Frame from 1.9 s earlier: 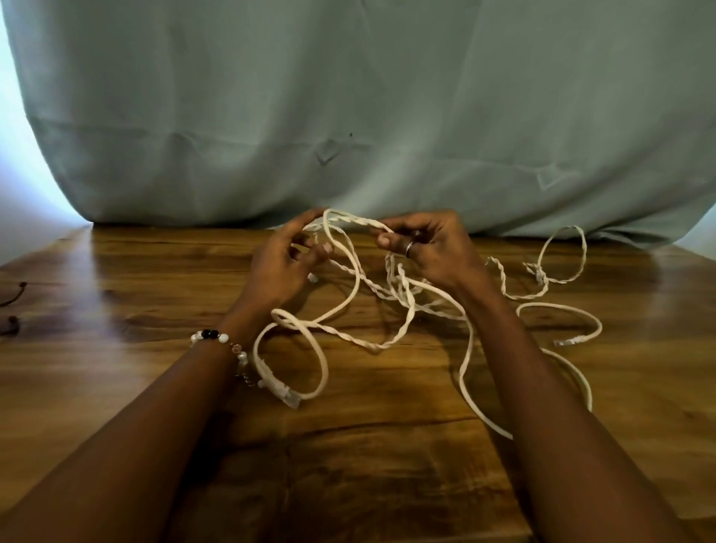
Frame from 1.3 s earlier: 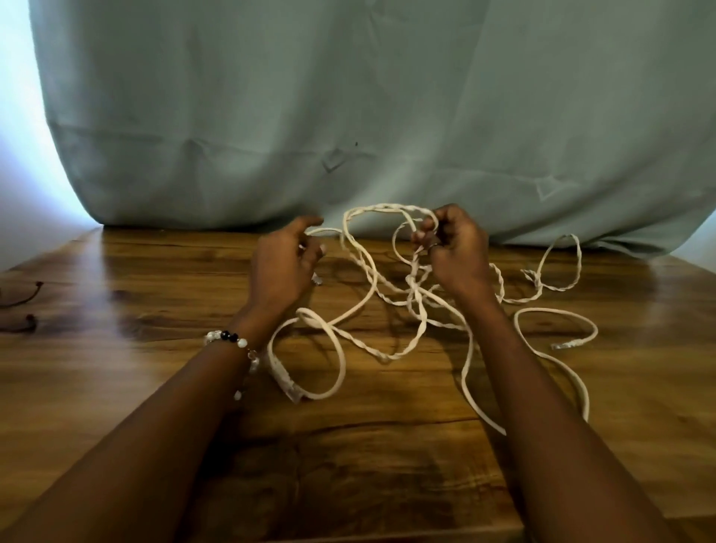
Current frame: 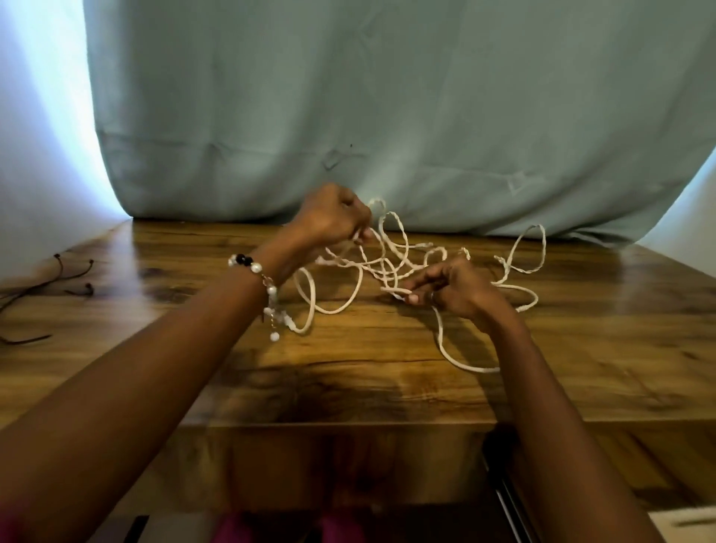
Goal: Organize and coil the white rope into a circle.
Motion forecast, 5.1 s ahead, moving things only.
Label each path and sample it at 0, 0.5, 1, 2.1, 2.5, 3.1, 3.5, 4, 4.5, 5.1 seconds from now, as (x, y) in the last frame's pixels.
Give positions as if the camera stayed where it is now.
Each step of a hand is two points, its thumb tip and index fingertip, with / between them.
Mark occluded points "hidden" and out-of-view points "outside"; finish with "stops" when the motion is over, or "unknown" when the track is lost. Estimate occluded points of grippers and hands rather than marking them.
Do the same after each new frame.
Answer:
white twisted cable: (408, 274) (448, 214) (500, 198) (427, 276) (446, 325) (464, 295) (517, 303) (509, 287) (514, 327) (439, 325)
left hand: (369, 215)/(372, 226) (353, 108)/(361, 114) (342, 102)/(351, 104) (308, 173)/(323, 183) (376, 199)/(378, 208) (324, 282)/(327, 304) (338, 233)/(350, 267) (312, 213)/(357, 222) (349, 232)/(370, 232) (343, 238)/(387, 271)
right hand: (412, 304)/(407, 289) (462, 217)/(508, 195) (523, 231)/(550, 220) (465, 243)/(448, 236) (370, 235)/(362, 213) (446, 209)/(433, 215) (348, 258)/(339, 234) (363, 278)/(361, 268) (333, 325)/(333, 308) (374, 249)/(370, 236)

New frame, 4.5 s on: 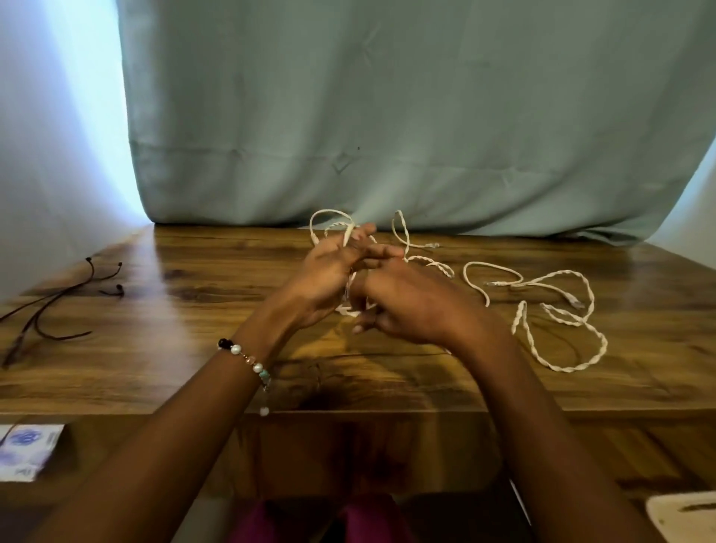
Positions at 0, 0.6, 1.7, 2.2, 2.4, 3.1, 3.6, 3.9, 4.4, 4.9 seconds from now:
white twisted cable: (524, 319) (453, 318) (352, 302) (388, 279) (383, 281) (377, 269) (357, 289) (372, 289) (382, 292) (352, 269)
left hand: (366, 232)/(385, 233) (362, 238)/(404, 267) (347, 222)/(371, 233) (392, 272)/(411, 296) (379, 257)/(418, 283) (330, 209)/(341, 239) (365, 242)/(378, 268) (388, 259)/(399, 283) (381, 258)/(395, 266) (316, 206)/(340, 214)
right hand: (353, 319)/(352, 303) (390, 248)/(386, 236) (369, 310)/(355, 298) (396, 283)/(398, 257) (404, 287)/(392, 259) (404, 297)/(389, 292) (369, 302)/(362, 288) (382, 263)/(386, 239) (389, 270)/(383, 255) (390, 311)/(361, 287)

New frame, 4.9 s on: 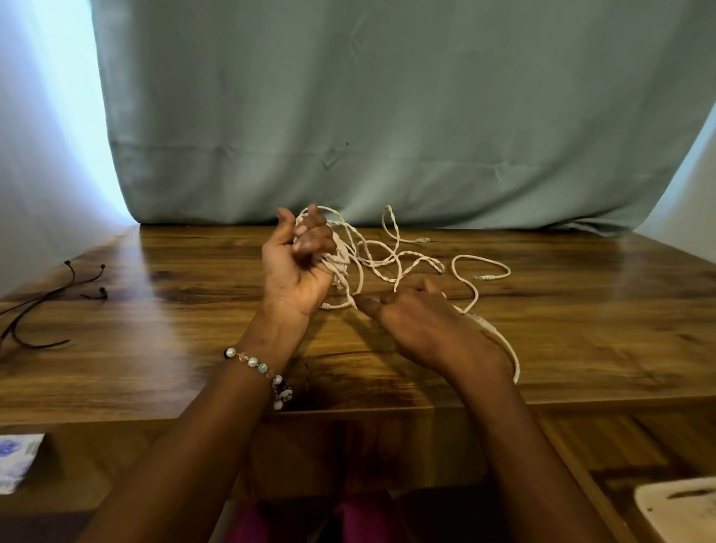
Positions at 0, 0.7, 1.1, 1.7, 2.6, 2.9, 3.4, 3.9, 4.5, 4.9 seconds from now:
white twisted cable: (339, 266) (362, 291) (358, 294) (351, 272) (332, 261) (331, 254) (332, 262) (342, 255) (345, 261) (348, 270)
left hand: (300, 202)/(325, 210) (364, 265)/(375, 313) (353, 265)/(345, 289) (340, 240)/(342, 253) (307, 227)/(311, 248) (289, 229)/(297, 245) (308, 223)/(341, 238) (351, 237)/(360, 251) (294, 211)/(335, 249) (319, 215)/(341, 258)
right hand: (378, 308)/(349, 285) (396, 299)/(389, 270) (365, 280)/(360, 250) (358, 259)/(352, 247) (344, 293)/(340, 246) (349, 287)/(342, 272) (338, 312)/(335, 298) (355, 251)/(355, 261) (382, 237)/(394, 237) (377, 252)/(381, 250)

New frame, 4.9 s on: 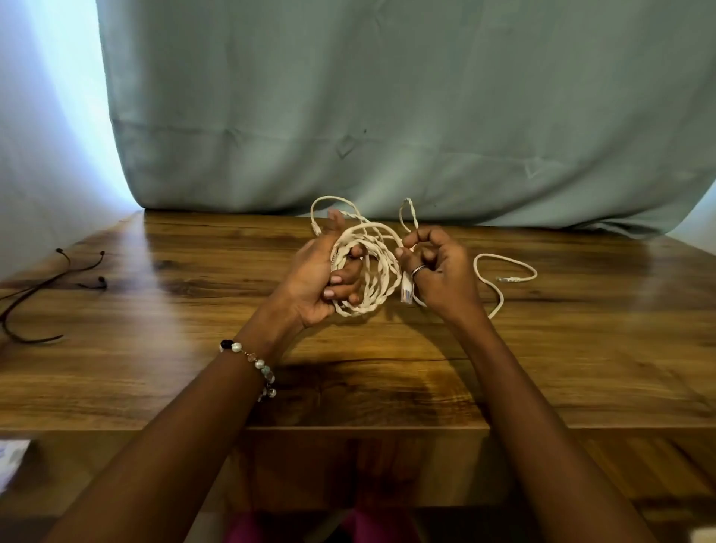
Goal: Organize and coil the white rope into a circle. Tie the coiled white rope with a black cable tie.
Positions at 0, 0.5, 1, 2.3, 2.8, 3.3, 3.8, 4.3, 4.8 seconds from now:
white twisted cable: (367, 269) (374, 279) (371, 270) (260, 253) (200, 277) (214, 285) stops
black cable tie: (9, 310) (9, 310) (9, 310) (9, 310) (9, 310) (9, 310) (9, 310) outside (40, 305)
left hand: (337, 206)/(360, 256) (365, 239)/(367, 266) (353, 221)/(352, 257) (222, 190)/(225, 238) (152, 228)/(177, 264) (63, 325)/(85, 307) (24, 335)/(37, 328) (61, 284)/(58, 269) (116, 243)/(115, 244)
right hand: (398, 249)/(403, 248) (367, 265)/(375, 239) (381, 258)/(375, 226) (267, 211)/(252, 202) (205, 231)/(197, 246) (218, 240)/(212, 255) (227, 243)/(218, 257) stops

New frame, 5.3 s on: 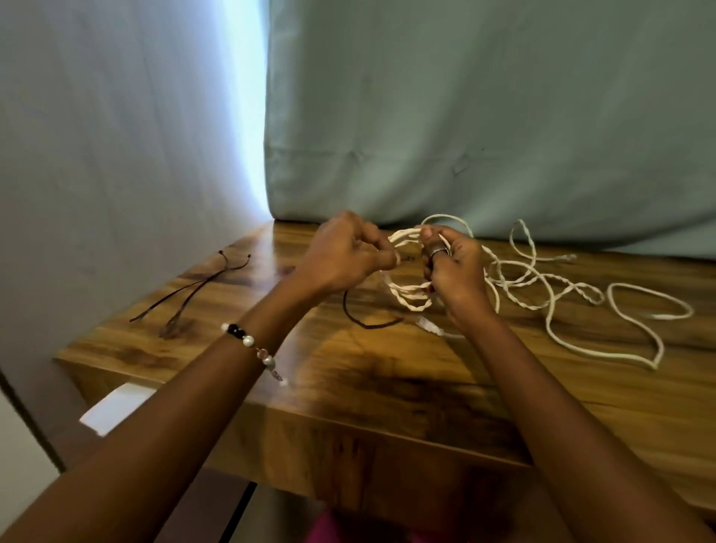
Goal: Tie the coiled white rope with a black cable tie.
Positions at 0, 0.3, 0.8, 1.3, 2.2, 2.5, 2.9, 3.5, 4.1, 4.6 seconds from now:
white twisted cable: (414, 269) (453, 268) (444, 277) (461, 277) (446, 294) stops
black cable tie: (346, 302) (430, 309) (416, 308) (448, 244) (424, 261) (419, 292) (432, 302) stops
left hand: (397, 259)/(401, 257) (449, 257)/(442, 251) (435, 266)/(435, 259) (426, 231)/(434, 241) (388, 213)/(386, 202) (414, 242)/(424, 232) (429, 246)/(432, 262) (429, 247)/(438, 259) (438, 245)/(444, 249) (446, 259)/(443, 264)
right hand: (425, 226)/(413, 230) (461, 231)/(447, 228) (452, 242)/(437, 250) (474, 247)/(472, 240) (443, 266)/(440, 253) (440, 273)/(437, 252) (440, 275)/(439, 254) (441, 275)/(445, 253) (444, 271)/(447, 252) (443, 276)/(442, 255)

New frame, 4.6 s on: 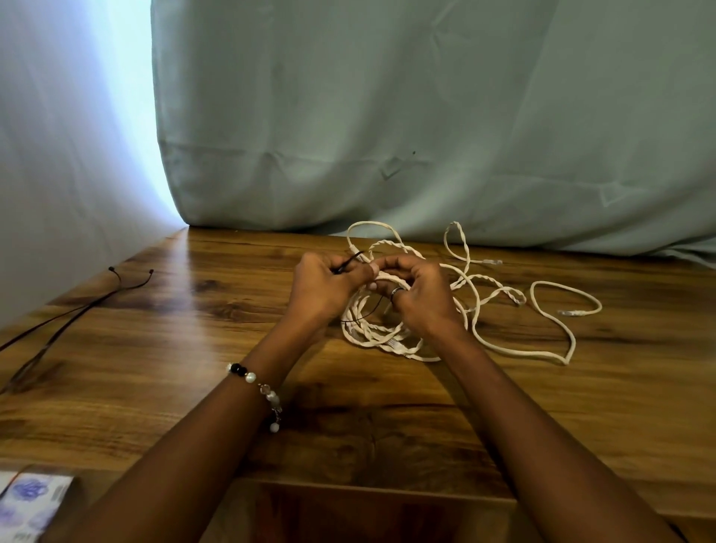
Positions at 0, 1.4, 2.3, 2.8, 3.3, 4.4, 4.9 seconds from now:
white twisted cable: (376, 310) (389, 319) (386, 309) (386, 308) (385, 308) (386, 317) (388, 292)
black cable tie: (360, 316) (370, 322) (379, 310) (378, 312) (379, 312) (384, 310) (371, 300)
left hand: (374, 268)/(371, 274) (362, 255)/(369, 270) (365, 253)/(378, 282) (366, 263)/(378, 281) (367, 262)/(379, 282) (368, 254)/(382, 285) (354, 236)/(364, 262)
right hand: (372, 286)/(369, 264) (372, 269)/(368, 256) (383, 256)/(377, 254) (387, 255)/(382, 251) (386, 257)/(379, 251) (377, 263)/(374, 255) (393, 252)/(395, 245)

